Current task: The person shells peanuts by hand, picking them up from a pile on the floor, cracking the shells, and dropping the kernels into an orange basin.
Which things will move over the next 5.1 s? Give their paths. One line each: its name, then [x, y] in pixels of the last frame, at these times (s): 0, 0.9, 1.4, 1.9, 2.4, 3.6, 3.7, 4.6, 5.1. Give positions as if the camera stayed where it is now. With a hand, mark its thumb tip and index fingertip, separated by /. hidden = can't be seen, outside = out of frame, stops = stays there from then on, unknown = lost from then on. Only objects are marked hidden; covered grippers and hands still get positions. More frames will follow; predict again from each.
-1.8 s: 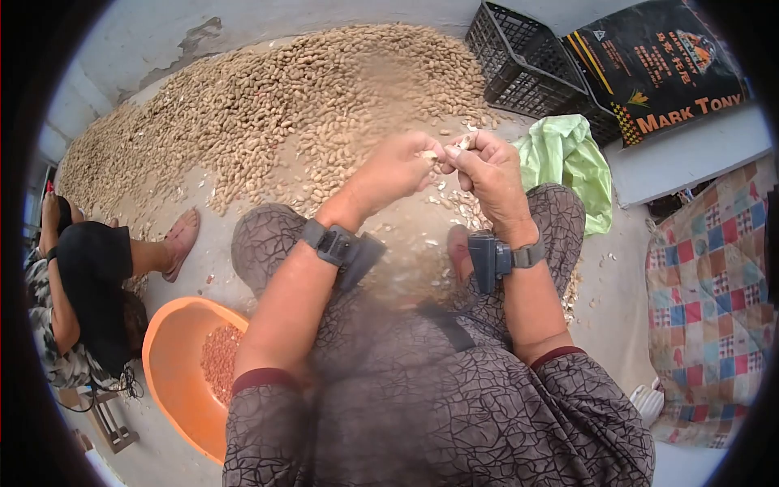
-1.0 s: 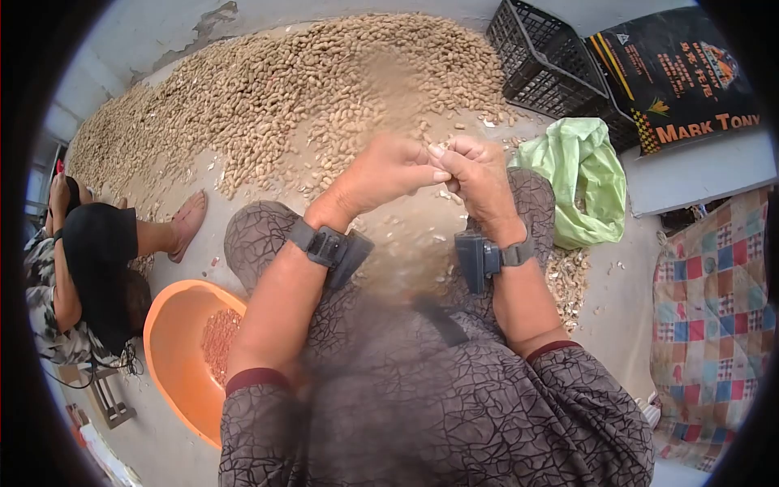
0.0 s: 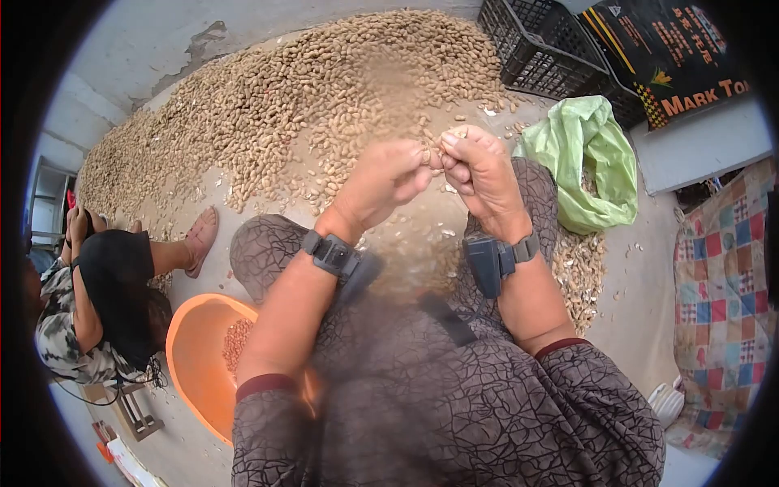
left hand: [424, 153]/[441, 162] [424, 146]/[433, 145] [423, 145]/[426, 155] [428, 151]/[427, 157] [422, 145]/[425, 153] [427, 152]/[439, 156] [427, 153]/[439, 160] [440, 159]/[446, 165] [416, 142]/[422, 154]
right hand: [450, 139]/[448, 147] [432, 154]/[436, 152] [432, 159]/[434, 157] [435, 163]/[443, 167] [436, 157]/[436, 162] [438, 145]/[439, 151] [439, 147]/[438, 153] [461, 121]/[438, 152] [445, 144]/[436, 151]

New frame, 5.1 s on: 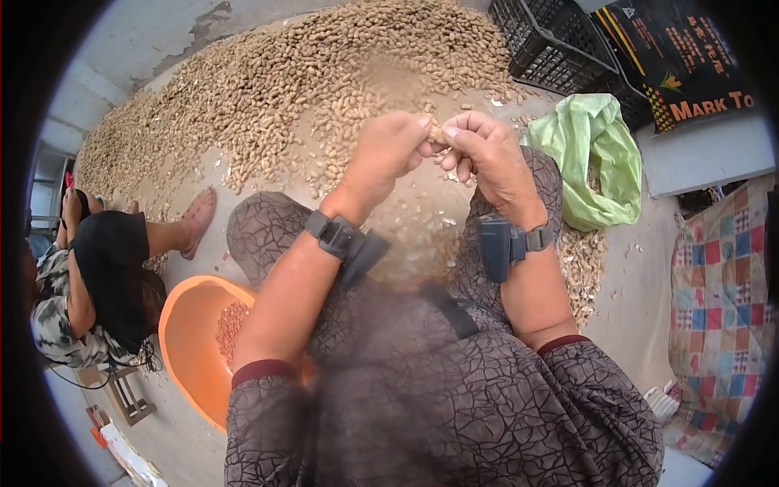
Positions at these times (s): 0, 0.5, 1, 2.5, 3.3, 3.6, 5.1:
peanut pod: [437, 133] [433, 128] [439, 126] [453, 112] [447, 110] [435, 105] [421, 116]
left hand: [424, 124]/[430, 136] [427, 116]/[437, 128] [433, 120]/[450, 125] [453, 109]/[467, 118] [439, 119]/[456, 125] [426, 100]/[445, 105] [409, 102]/[418, 125]
right hand: [455, 126]/[445, 133] [448, 128]/[445, 134] [438, 128]/[424, 132] [449, 111]/[435, 113] [440, 106]/[428, 124] [443, 105]/[430, 121] [420, 126]/[423, 130]

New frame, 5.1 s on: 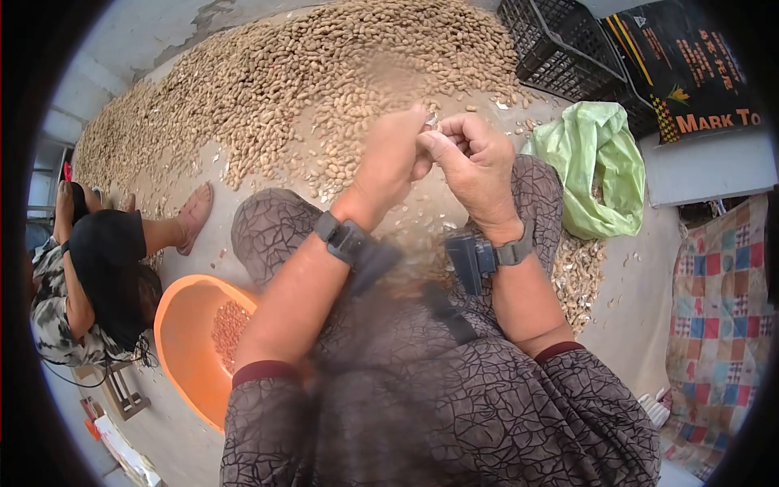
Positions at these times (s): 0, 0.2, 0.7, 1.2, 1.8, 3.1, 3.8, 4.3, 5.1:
peanut pod: [432, 124] [433, 120] [436, 132] [431, 154] [369, 181] hidden hidden hidden hidden
handful of red peanut kernels: hidden hidden hidden hidden hidden [203, 175] [216, 163] [228, 145] hidden
left hand: [419, 108]/[428, 133] [415, 108]/[427, 129] [430, 134]/[441, 140] [430, 155]/[442, 164] [373, 181]/[384, 200] [206, 140]/[228, 140] [212, 128]/[228, 134] [218, 114]/[235, 136] [292, 88]/[293, 102]
right hand: [430, 135]/[434, 139] [438, 130]/[442, 134] [447, 126]/[446, 133] [440, 153]/[441, 159] [390, 176]/[394, 193] [350, 240]/[341, 225] [460, 265]/[461, 259] [454, 153]/[462, 148] [439, 143]/[448, 134]

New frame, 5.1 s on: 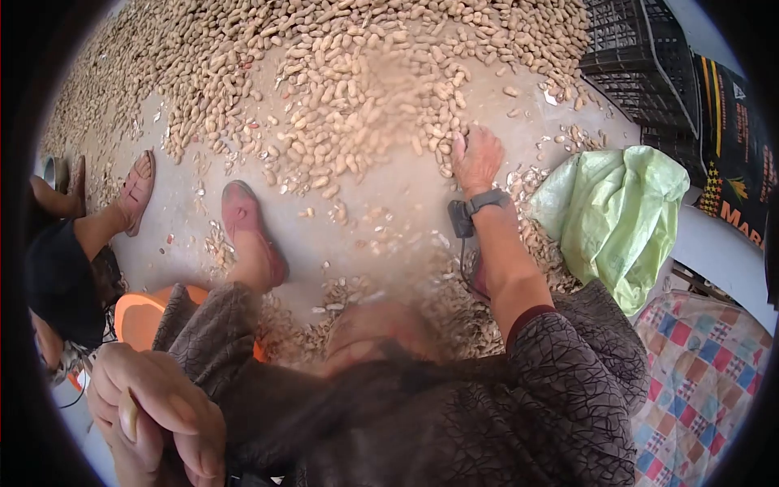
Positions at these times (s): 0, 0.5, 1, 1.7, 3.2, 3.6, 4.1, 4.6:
handful of unshelled peanuts: [460, 144] [451, 163] [429, 171] [284, 350] hidden hidden hidden hidden
left hand: [133, 410]/[158, 415] [144, 459]/[169, 448] unknown
right hand: [456, 139]/[472, 127] [452, 143]/[449, 144] [441, 148]/[410, 147] [241, 322]/[192, 269] unknown

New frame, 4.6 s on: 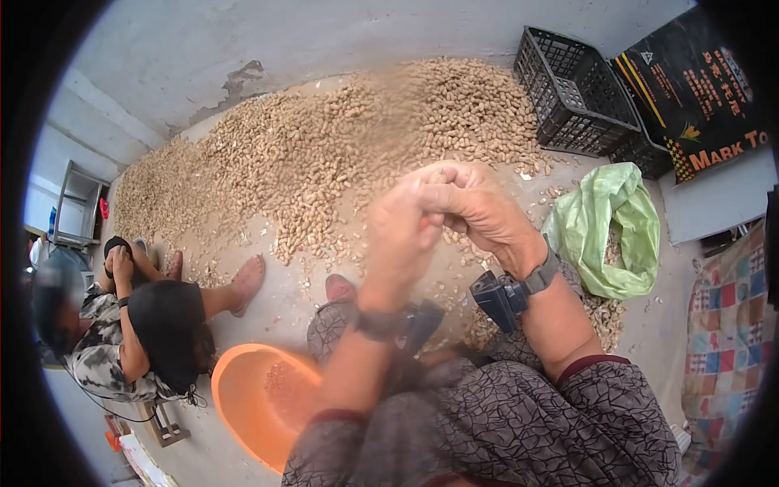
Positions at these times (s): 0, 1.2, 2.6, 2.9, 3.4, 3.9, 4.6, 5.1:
handful of red peanut kernels: hidden hidden hidden [393, 229] [411, 240] hidden hidden hidden
handful of unshelled peanuts: hidden hidden hidden hidden [474, 233] [461, 226] [470, 198] [482, 200]
peanut pod: hidden [414, 182] [436, 214] [449, 252] hidden hidden hidden hidden
left hand: [442, 206]/[449, 177] [404, 187]/[421, 182] [426, 199]/[435, 212] [395, 193]/[415, 203] [411, 195]/[434, 206] [450, 212]/[465, 196] [421, 192]/[437, 199] [446, 210]/[454, 216]
right hand: [424, 188]/[422, 201] [417, 186]/[419, 198] [444, 205]/[442, 207] [447, 237]/[446, 243] [459, 184]/[443, 215] [447, 179]/[443, 216] [438, 200]/[436, 189] [447, 208]/[455, 209]

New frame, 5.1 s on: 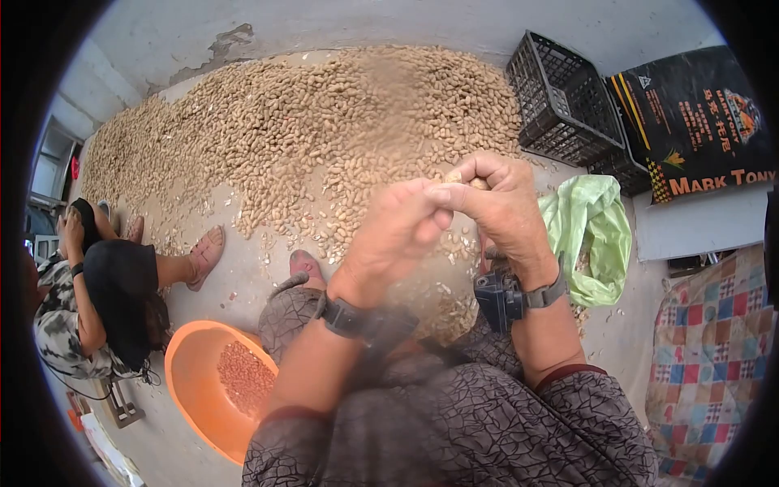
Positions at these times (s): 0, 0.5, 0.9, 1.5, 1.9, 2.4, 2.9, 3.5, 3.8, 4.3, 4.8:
handful of unshelled peanuts: [478, 185] [482, 192] [472, 190] hidden hidden hidden hidden [463, 228] [478, 227] [461, 212] hidden
peanut pod: [450, 179] [451, 184] [446, 180] [445, 184] [434, 204] [434, 205] [434, 205] [430, 197] [445, 199] [414, 207] [433, 185]
left hand: [437, 191]/[444, 199] [444, 190]/[459, 212] [429, 180]/[452, 197] [410, 166]/[432, 194] [425, 198]/[425, 204] [430, 196]/[425, 206] [431, 196]/[428, 207] [382, 179]/[397, 183] [440, 253]/[436, 262] [394, 181]/[414, 211] [419, 190]/[433, 190]
right hand: [441, 189]/[449, 190] [441, 188]/[457, 200] [432, 196]/[444, 197] [431, 199]/[451, 207] [415, 230]/[435, 231] [423, 221]/[435, 221] [437, 217]/[441, 223] [440, 189]/[432, 201] [455, 190]/[445, 196] [423, 210]/[424, 210] [441, 181]/[440, 178]

